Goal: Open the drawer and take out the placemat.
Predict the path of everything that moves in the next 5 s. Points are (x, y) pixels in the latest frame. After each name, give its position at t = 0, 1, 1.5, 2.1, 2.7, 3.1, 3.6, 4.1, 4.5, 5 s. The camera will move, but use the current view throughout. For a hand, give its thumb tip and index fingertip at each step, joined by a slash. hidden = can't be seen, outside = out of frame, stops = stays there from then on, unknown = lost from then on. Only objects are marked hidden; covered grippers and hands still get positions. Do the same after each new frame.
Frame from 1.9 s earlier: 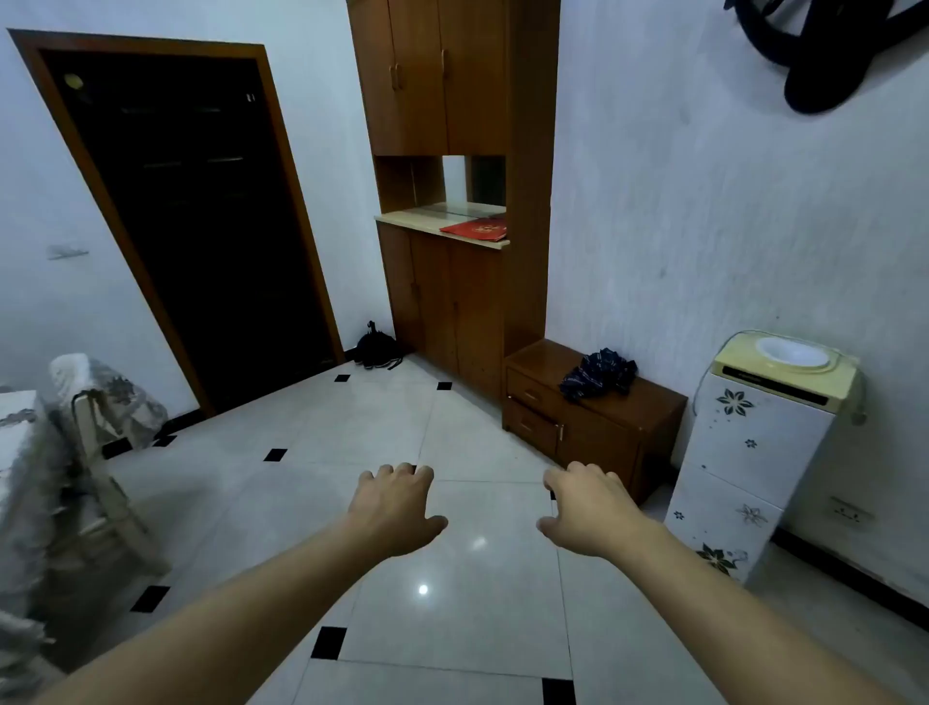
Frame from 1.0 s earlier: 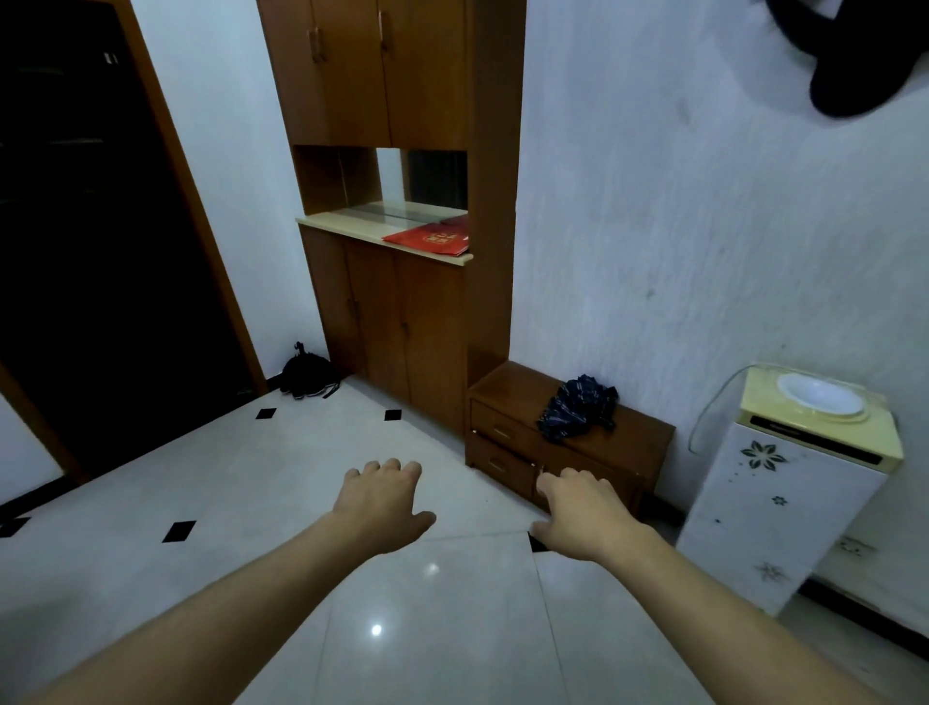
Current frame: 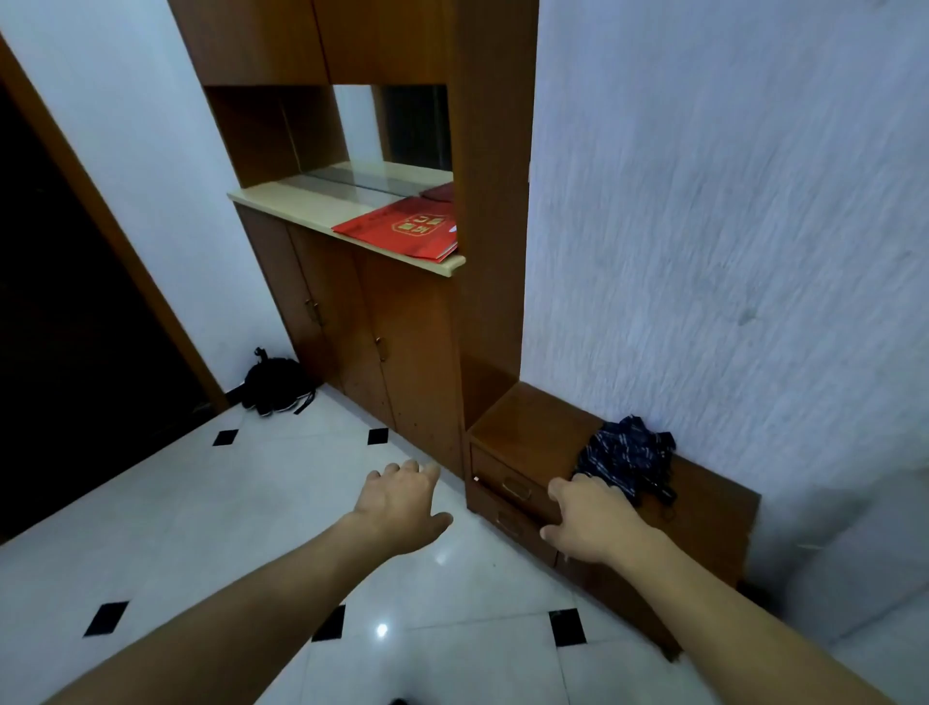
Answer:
wooden drawer: (512, 486) (512, 486) (512, 486) (512, 486) (511, 485) (496, 512) (493, 496) stops
left hand: (452, 512)/(431, 473) (478, 430)/(472, 420) (480, 474)/(476, 469) (487, 492)/(488, 483) (494, 494)/(502, 493) (468, 538)/(470, 536) (469, 509)/(472, 505) (481, 490)/(464, 484) (480, 494)/(457, 487) (472, 494)/(461, 479)
right hand: (539, 528)/(552, 499) (524, 445)/(533, 444) (510, 488)/(516, 488) (501, 503)/(514, 485) (505, 506)/(508, 496) (475, 541)/(477, 537) (488, 512)/(486, 519) (519, 507)/(538, 522) (515, 513)/(526, 529) (518, 507)/(541, 535)

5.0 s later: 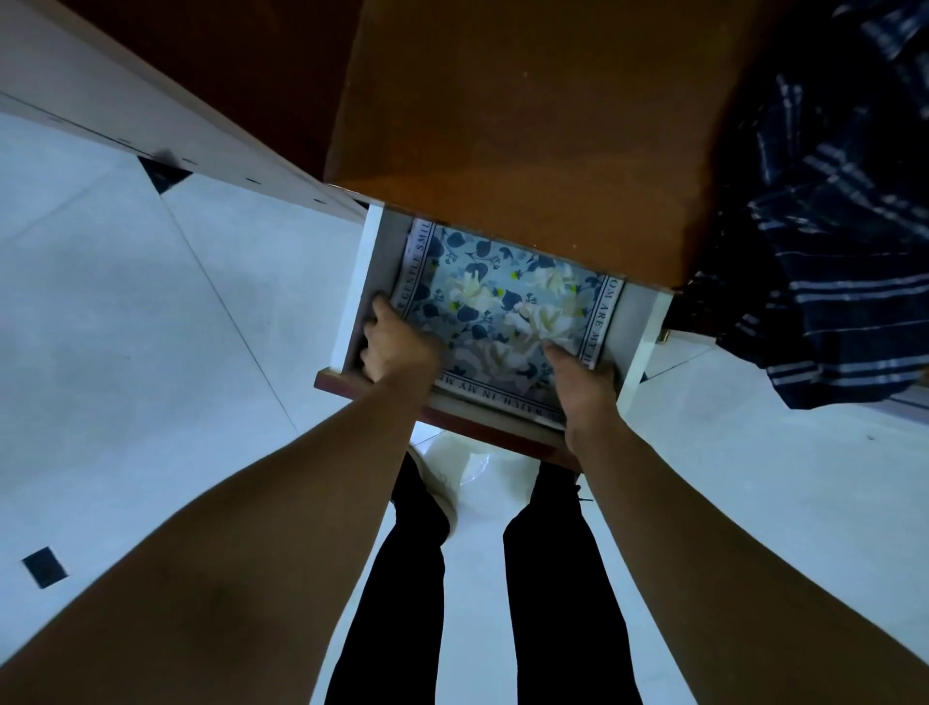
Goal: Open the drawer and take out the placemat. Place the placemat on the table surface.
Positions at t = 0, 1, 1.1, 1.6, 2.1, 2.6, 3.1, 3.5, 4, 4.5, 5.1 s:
blue floral placemat: (501, 317) (465, 332) (468, 331) (486, 368) (427, 639) hidden hidden hidden hidden hidden outside
stack of placemats with white rose-print mat: hidden (466, 336) (470, 335) (490, 366) (461, 522) hidden hidden hidden hidden hidden outside
left hand: (426, 336)/(381, 298) (377, 367)/(380, 339) (372, 372)/(371, 343) (372, 386)/(354, 394) (85, 628)/(77, 612) unknown
right hand: (547, 336)/(604, 357) (526, 366)/(545, 373) (533, 371)/(548, 375) (598, 396)/(602, 420) outside unknown

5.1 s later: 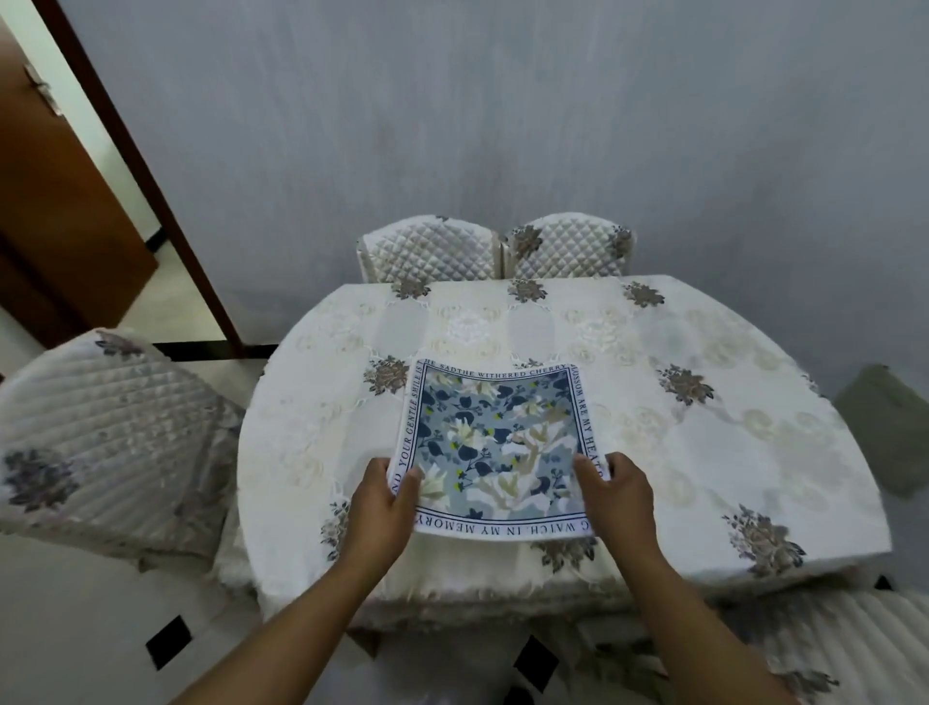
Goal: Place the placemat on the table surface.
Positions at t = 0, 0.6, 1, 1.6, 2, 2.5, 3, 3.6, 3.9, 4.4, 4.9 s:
blue floral placemat: (495, 449) (440, 430) (429, 449) (427, 444) (427, 451) (439, 458) (453, 451) (517, 455) (607, 460) (799, 474) (784, 443)
stack of placemats with white rose-print mat: (495, 452) (441, 456) (439, 475) hidden hidden hidden hidden (402, 468) stops
left hand: (414, 466)/(407, 467) (379, 460)/(375, 465) (371, 497)/(359, 497) (367, 461)/(363, 473) (364, 494)/(359, 496) (375, 509)/(352, 512) (374, 485)/(375, 501) (434, 470)/(431, 489) (516, 469)/(506, 494) (702, 497)/(700, 521) (702, 471)/(697, 488)
right hand: (581, 455)/(602, 487) (500, 438)/(515, 456) (494, 476)/(514, 474) (501, 445)/(507, 458) (494, 446)/(500, 455) (512, 476)/(518, 481) (526, 453)/(532, 461) (612, 455)/(617, 468) (712, 467)/(718, 482) (890, 474)/(899, 490) (861, 443)/(872, 458)

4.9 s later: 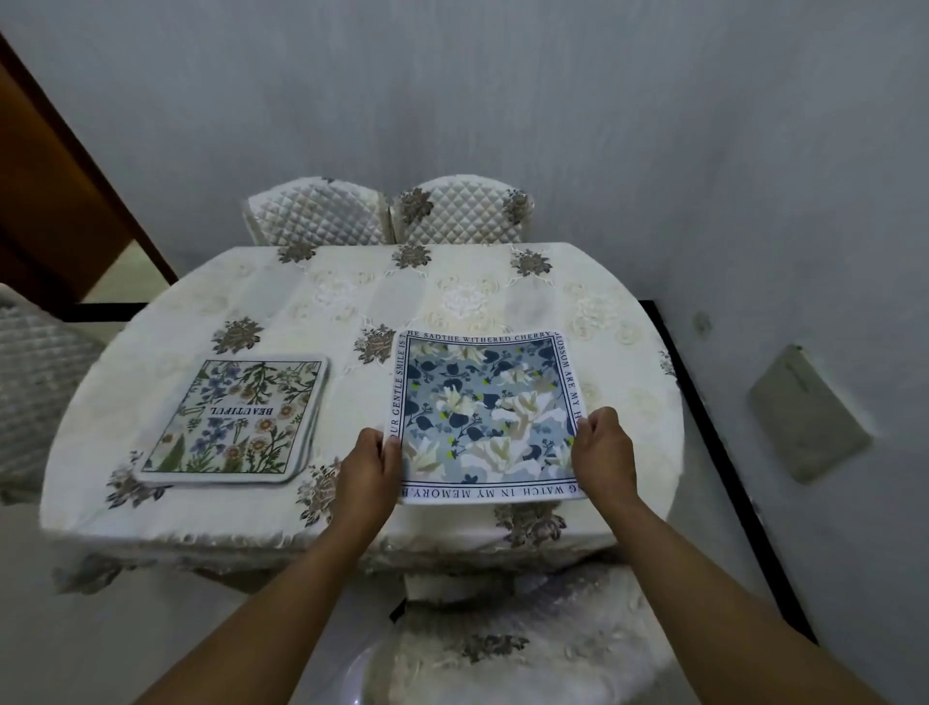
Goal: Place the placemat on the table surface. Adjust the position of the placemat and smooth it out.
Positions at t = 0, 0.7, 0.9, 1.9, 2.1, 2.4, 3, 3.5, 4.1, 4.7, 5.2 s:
blue floral placemat: (485, 414) (456, 433) (456, 433) (455, 438) (456, 447) (453, 446) (455, 431) (462, 418) stops
left hand: (391, 437)/(386, 455) (381, 456)/(380, 466) (403, 464)/(382, 452) (440, 414)/(433, 396) (440, 383)/(432, 368) (436, 385)/(425, 367) (415, 487)/(390, 463) (380, 484)/(363, 477) (196, 475)/(183, 479) (149, 457)/(138, 456) (151, 438)/(157, 452)
right hand: (585, 420)/(589, 435) (529, 460)/(534, 457) (487, 468)/(490, 450) (459, 411)/(467, 390) (448, 382)/(453, 364) (462, 386)/(470, 364) (495, 490)/(510, 458) (468, 472)/(474, 475) (331, 475)/(338, 482) (265, 478)/(276, 486) (265, 467)/(269, 488)

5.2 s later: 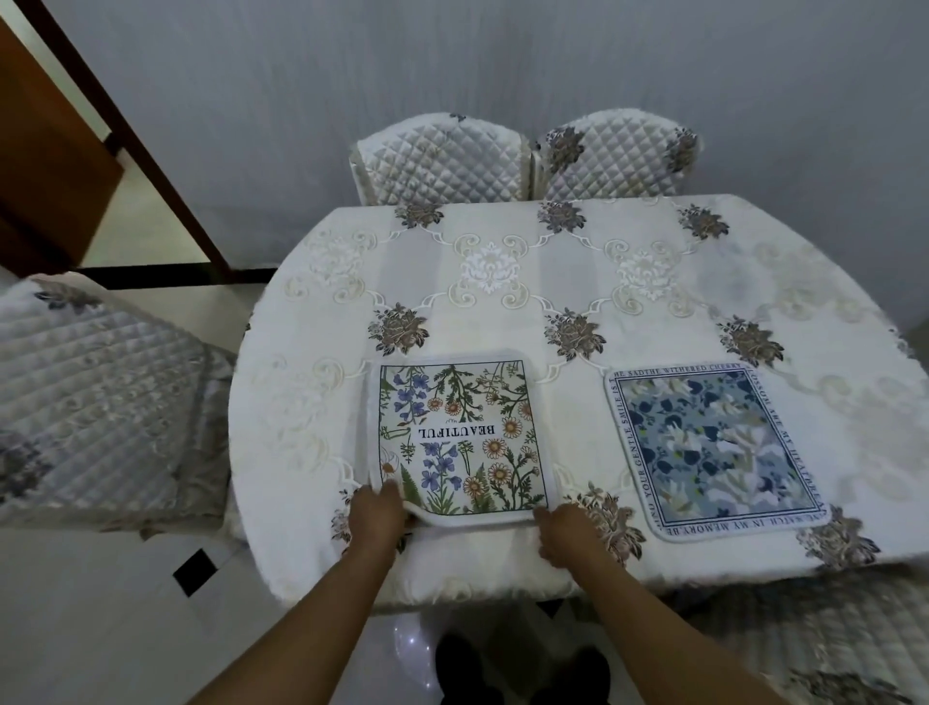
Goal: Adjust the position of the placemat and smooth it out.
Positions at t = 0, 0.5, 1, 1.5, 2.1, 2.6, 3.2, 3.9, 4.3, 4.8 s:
wildflower BEAUTIFUL placemat: (457, 438) (527, 428) (691, 484) outside outside outside outside outside (866, 192) (775, 135)
left hand: (389, 483)/(391, 497) (566, 514)/(578, 517) (612, 475)/(602, 474) outside outside outside outside outside (878, 143)/(879, 155) (774, 111)/(779, 123)
right hand: (537, 509)/(541, 531) (555, 490)/(545, 512) (834, 484)/(846, 513) outside outside outside outside outside (911, 108)/(919, 120) (783, 55)/(792, 63)

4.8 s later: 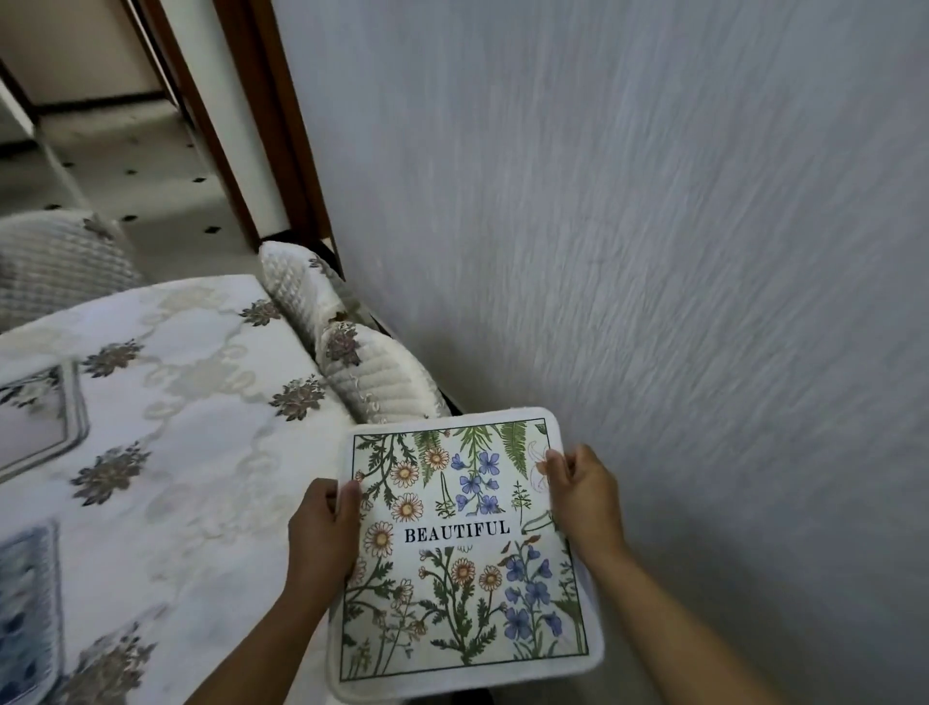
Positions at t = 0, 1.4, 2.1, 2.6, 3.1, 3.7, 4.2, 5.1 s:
wildflower BEAUTIFUL placemat: (459, 547) (302, 417) (267, 452) (270, 465) (265, 457) (268, 462) (273, 452) (279, 373)
left hand: (349, 482)/(348, 504) (243, 540)/(271, 546) (279, 539)/(273, 554) (332, 467)/(303, 497) (238, 499)/(206, 531) (244, 540)/(212, 587) (330, 467)/(316, 520) (233, 329)/(228, 345)
right hand: (551, 455)/(556, 477) (229, 383)/(252, 383) (217, 442)/(219, 436) (318, 466)/(291, 486) (242, 491)/(205, 508) (212, 472)/(178, 482) (299, 428)/(274, 436) (218, 271)/(218, 266)

